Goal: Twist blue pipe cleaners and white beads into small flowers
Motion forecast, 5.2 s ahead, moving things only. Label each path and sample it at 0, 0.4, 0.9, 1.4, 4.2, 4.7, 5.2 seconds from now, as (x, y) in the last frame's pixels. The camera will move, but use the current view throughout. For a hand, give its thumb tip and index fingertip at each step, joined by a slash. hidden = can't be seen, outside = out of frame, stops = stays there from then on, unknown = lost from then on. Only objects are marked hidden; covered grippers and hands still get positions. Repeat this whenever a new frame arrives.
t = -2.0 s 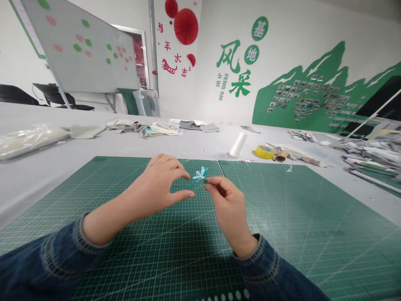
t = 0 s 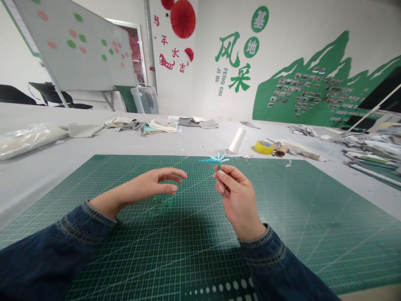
blue beaded flower with green stem: (219, 161) (222, 162) (222, 181) (234, 180) hidden (315, 195) (258, 132)
thin green thread: (161, 206) (161, 206) (167, 213) (161, 203) hidden (171, 189) (166, 192)
left hand: (177, 185)/(186, 177) (163, 195)/(170, 191) (192, 197)/(185, 207) (181, 185)/(176, 188) unknown
right hand: (218, 172)/(218, 170) (221, 177)/(222, 174) (224, 199)/(226, 195) (236, 200)/(237, 196) unknown

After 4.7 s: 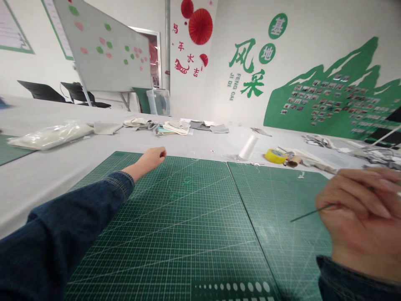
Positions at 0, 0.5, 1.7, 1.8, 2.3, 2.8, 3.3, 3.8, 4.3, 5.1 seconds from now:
blue beaded flower with green stem: (326, 208) (272, 143) (201, 174) (201, 174) (201, 174) (213, 167) (219, 164) (220, 164) (229, 160) (272, 161)
thin green thread: (180, 189) (177, 191) (178, 189) (178, 189) (178, 189) (179, 191) (178, 196) (179, 192) (181, 187) (165, 167)
left hand: (165, 157)/(167, 156) (185, 178)/(183, 176) (187, 166)/(184, 169) (187, 166)/(185, 169) (186, 167)/(184, 169) (187, 177)/(188, 179) (199, 187)/(200, 183) (200, 195)/(197, 195) (180, 182)/(175, 188) (159, 155)/(149, 167)
right hand: (364, 190)/(386, 185) (262, 157)/(268, 152) (204, 182)/(204, 181) (204, 183)/(204, 181) (203, 184)/(204, 181) (213, 179)/(214, 175) (217, 178)/(220, 172) (219, 176)/(222, 171) (226, 172)/(230, 168) (262, 173)/(265, 174)

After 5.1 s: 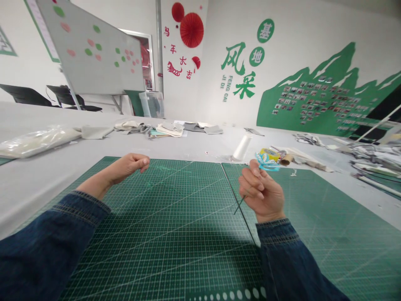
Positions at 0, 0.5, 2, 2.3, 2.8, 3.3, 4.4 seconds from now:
blue beaded flower with green stem: (266, 163) (275, 225) (362, 247) (330, 252) (316, 252) (317, 248) (321, 245)
thin green thread: (158, 171) (154, 181) (155, 188) (152, 192) (151, 179) (151, 190) (151, 190)
left hand: (151, 159)/(141, 172) (144, 152)/(131, 169) (140, 168)/(126, 173) (137, 174)/(129, 174) (152, 169)/(151, 168) (136, 168)/(131, 168) (216, 234)/(216, 236)
right hand: (256, 175)/(259, 176) (259, 211)/(261, 227) (363, 260)/(355, 257) (313, 248)/(317, 249) (293, 241)/(305, 249) (296, 238)/(307, 248) (304, 236)/(310, 246)

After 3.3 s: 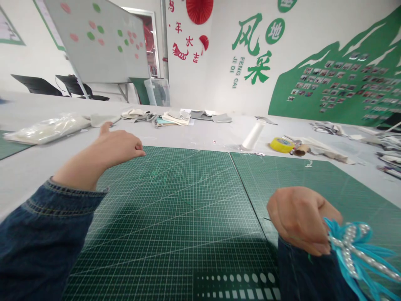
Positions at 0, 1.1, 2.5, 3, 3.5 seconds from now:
blue beaded flower with green stem: (348, 245) (353, 242) (389, 238) (397, 238) hidden
thin green thread: (157, 176) (157, 176) (155, 176) (149, 177) hidden
left hand: (143, 154)/(139, 155) (224, 222)/(224, 224) (196, 177)/(192, 183) (187, 173)/(183, 178) (186, 170)/(183, 177)
right hand: (322, 232)/(332, 243) (332, 231)/(337, 241) (369, 240)/(358, 237) (378, 238)/(367, 237) unknown

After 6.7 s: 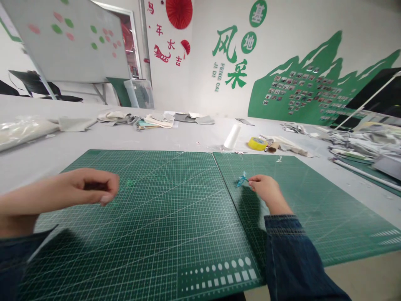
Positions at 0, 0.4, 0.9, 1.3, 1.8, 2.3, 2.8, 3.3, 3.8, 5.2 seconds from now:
thin green thread: (127, 186) (137, 200) (173, 185) (175, 183) (175, 186) (172, 184) (170, 178) (171, 177) (178, 175) (154, 209)
left hand: (123, 187)/(114, 199) (166, 177)/(161, 185) (155, 171)/(171, 175) (161, 183)/(169, 177) (173, 189)/(172, 189) (154, 188)/(158, 188) (148, 187)/(152, 179) (160, 209)/(160, 174) (161, 224)/(169, 173) (152, 179)/(157, 194)
right hand: (251, 183)/(250, 184) (196, 178)/(193, 164) (177, 182)/(178, 188) (188, 176)/(187, 181) (184, 179)/(183, 184) (192, 170)/(191, 176) (200, 166)/(199, 172) (201, 166)/(199, 168) (201, 166)/(201, 167) (179, 177)/(181, 182)

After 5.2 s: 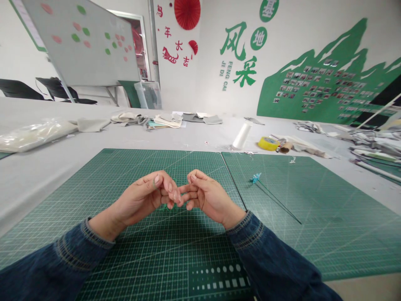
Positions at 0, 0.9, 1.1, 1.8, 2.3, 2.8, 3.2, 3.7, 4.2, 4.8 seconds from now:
left hand: (165, 177)/(169, 192) (164, 176)/(163, 196) (161, 172)/(158, 191) (160, 172)/(158, 191) (158, 170)/(155, 188) (160, 171)/(158, 191) (159, 171)/(155, 190) (154, 167)/(149, 187) (145, 159)/(141, 178) (137, 155)/(135, 173)
right hand: (190, 176)/(191, 182) (195, 172)/(197, 180) (203, 167)/(205, 174) (217, 165)/(218, 163) (222, 176)/(222, 183) (181, 192)/(178, 178) (171, 202)/(171, 199) (169, 209)/(169, 206) (173, 201)/(169, 205) (182, 194)/(178, 200)

